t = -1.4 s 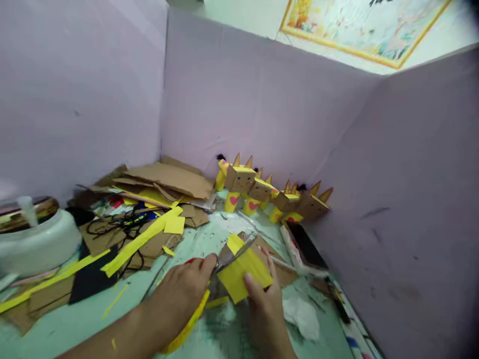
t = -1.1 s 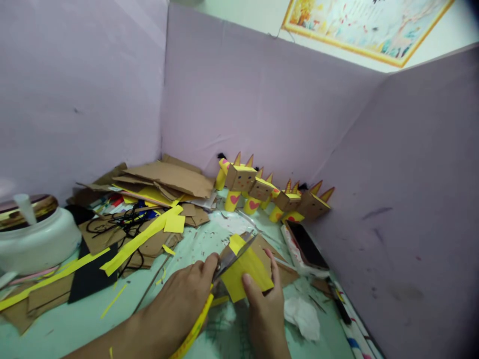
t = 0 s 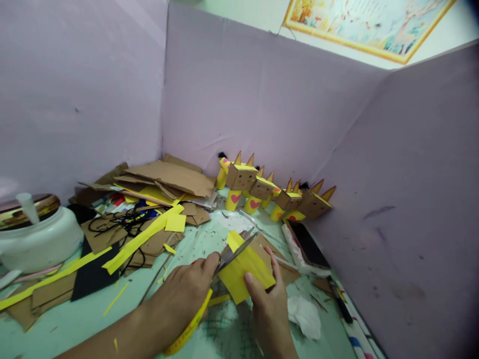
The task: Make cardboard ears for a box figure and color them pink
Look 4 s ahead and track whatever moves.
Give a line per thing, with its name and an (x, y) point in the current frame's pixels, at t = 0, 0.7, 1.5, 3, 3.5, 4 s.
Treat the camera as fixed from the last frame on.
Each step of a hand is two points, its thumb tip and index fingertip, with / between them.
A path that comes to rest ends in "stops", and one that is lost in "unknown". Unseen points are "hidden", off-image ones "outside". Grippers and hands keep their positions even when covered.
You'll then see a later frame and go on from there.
scissors with red and yellow handles: (214, 273) (184, 254) (181, 261) (189, 259) (182, 234) (199, 253)
small cardboard box with yellow paper face: (248, 271) (246, 264) (230, 275) (274, 248) (271, 249) (268, 252)
left hand: (197, 294)/(216, 270) (180, 257)/(183, 255) (228, 272)/(223, 245) (172, 278)/(189, 251) (192, 234)/(182, 241) (201, 264)/(210, 242)
right hand: (248, 269)/(266, 248) (267, 259)/(249, 251) (233, 298)/(257, 252) (294, 257)/(271, 246) (278, 257)/(279, 241) (275, 261)/(279, 239)

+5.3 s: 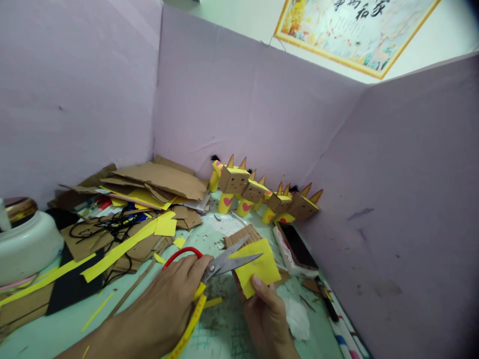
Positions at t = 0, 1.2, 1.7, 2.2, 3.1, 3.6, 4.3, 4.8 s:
scissors with red and yellow handles: (204, 274) (199, 276) (201, 276) (200, 273) (202, 272) (201, 272) (200, 273) (194, 264)
small cardboard box with yellow paper face: (252, 261) (253, 261) (252, 261) (241, 267) (240, 266) (237, 269) stops
left hand: (199, 293)/(218, 263) (191, 285)/(208, 264) (187, 285)/(209, 258) (189, 282)/(209, 255) (191, 282)/(209, 259) unknown
right hand: (254, 275)/(255, 247) (256, 274)/(255, 246) (253, 275)/(251, 247) (242, 284)/(245, 244) (240, 282)/(246, 245) (238, 287)/(245, 248) (235, 287)/(246, 250) (243, 281)/(244, 247)

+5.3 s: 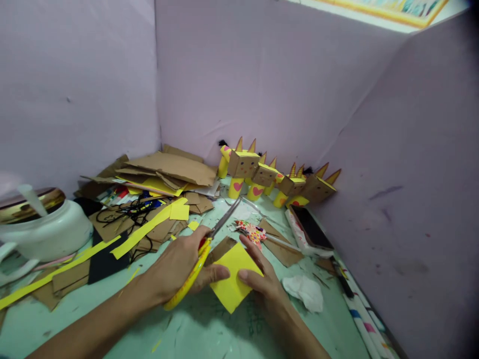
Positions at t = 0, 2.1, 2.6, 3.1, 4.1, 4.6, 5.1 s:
scissors with red and yellow handles: (205, 244) (218, 259) (218, 260) (217, 261) (201, 241) (206, 249) (215, 259)
small cardboard box with yellow paper face: (234, 271) hidden hidden (271, 243) (247, 250) (259, 243) (269, 240)
left hand: (225, 266)/(213, 240) (210, 272)/(227, 250) (206, 269)/(225, 253) (199, 266)/(222, 256) (215, 243)/(212, 240) (219, 248)/(217, 245) (217, 268)/(226, 243)

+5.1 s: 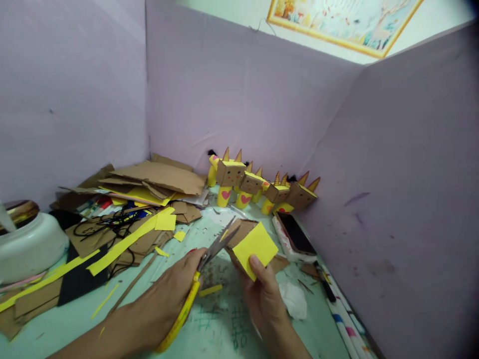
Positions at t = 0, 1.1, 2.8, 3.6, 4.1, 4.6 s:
scissors with red and yellow handles: (198, 270) (200, 272) (177, 243) (193, 261) (195, 265) (177, 251)
small cardboard box with yellow paper face: (251, 248) (253, 251) hidden (214, 293) (221, 288) (213, 266)
left hand: (199, 280)/(210, 253) (194, 282)/(210, 267) (197, 253)/(189, 240) (208, 287)/(202, 254) (218, 272)/(203, 260) (201, 239)/(190, 267)

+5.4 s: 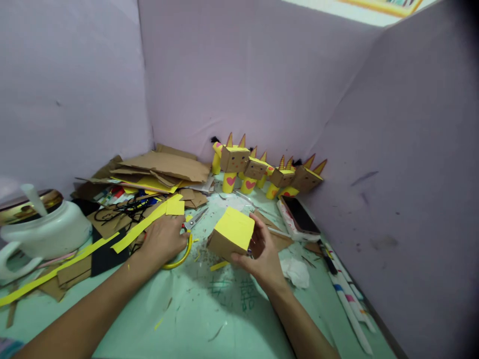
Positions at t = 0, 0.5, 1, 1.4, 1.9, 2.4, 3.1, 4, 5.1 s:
small cardboard box with yellow paper face: (231, 235) (231, 241) (226, 242) (225, 242) (224, 241) (213, 231) (229, 235) (224, 230) (222, 240)
left hand: (187, 228)/(186, 225) (216, 234)/(217, 228) (222, 260)/(218, 219) (227, 260)/(216, 213) (227, 258)/(214, 213) (209, 237)/(206, 207) (226, 242)/(218, 211) (213, 222)/(215, 209) (221, 248)/(228, 228)
right hand: (231, 253)/(250, 215) (244, 240)/(239, 217) (228, 258)/(237, 219) (226, 260)/(228, 234) (227, 259)/(235, 223) (246, 237)/(248, 217) (217, 259)/(244, 221) (230, 247)/(237, 229) (226, 248)/(221, 227)

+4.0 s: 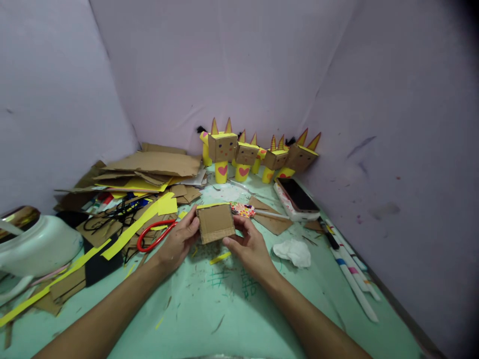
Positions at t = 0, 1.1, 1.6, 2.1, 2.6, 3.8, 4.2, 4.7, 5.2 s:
small cardboard box with yellow paper face: (216, 222) (215, 233) (217, 231) (208, 222) (209, 223) (215, 223) (214, 215) (213, 233) (221, 227)
left hand: (202, 216)/(205, 203) (215, 241)/(221, 220) (211, 249)/(202, 208) (207, 224)/(205, 202) (199, 215)/(204, 201) (206, 221)/(211, 207) (208, 226)/(205, 210) (205, 262)/(217, 267) (204, 241)/(206, 227)
right hand: (222, 239)/(229, 219) (220, 241)/(214, 220) (245, 222)/(242, 208) (263, 210)/(244, 210) (236, 231)/(239, 205) (227, 242)/(234, 218) (221, 243)/(230, 217) (211, 257)/(226, 216) (232, 239)/(226, 220)

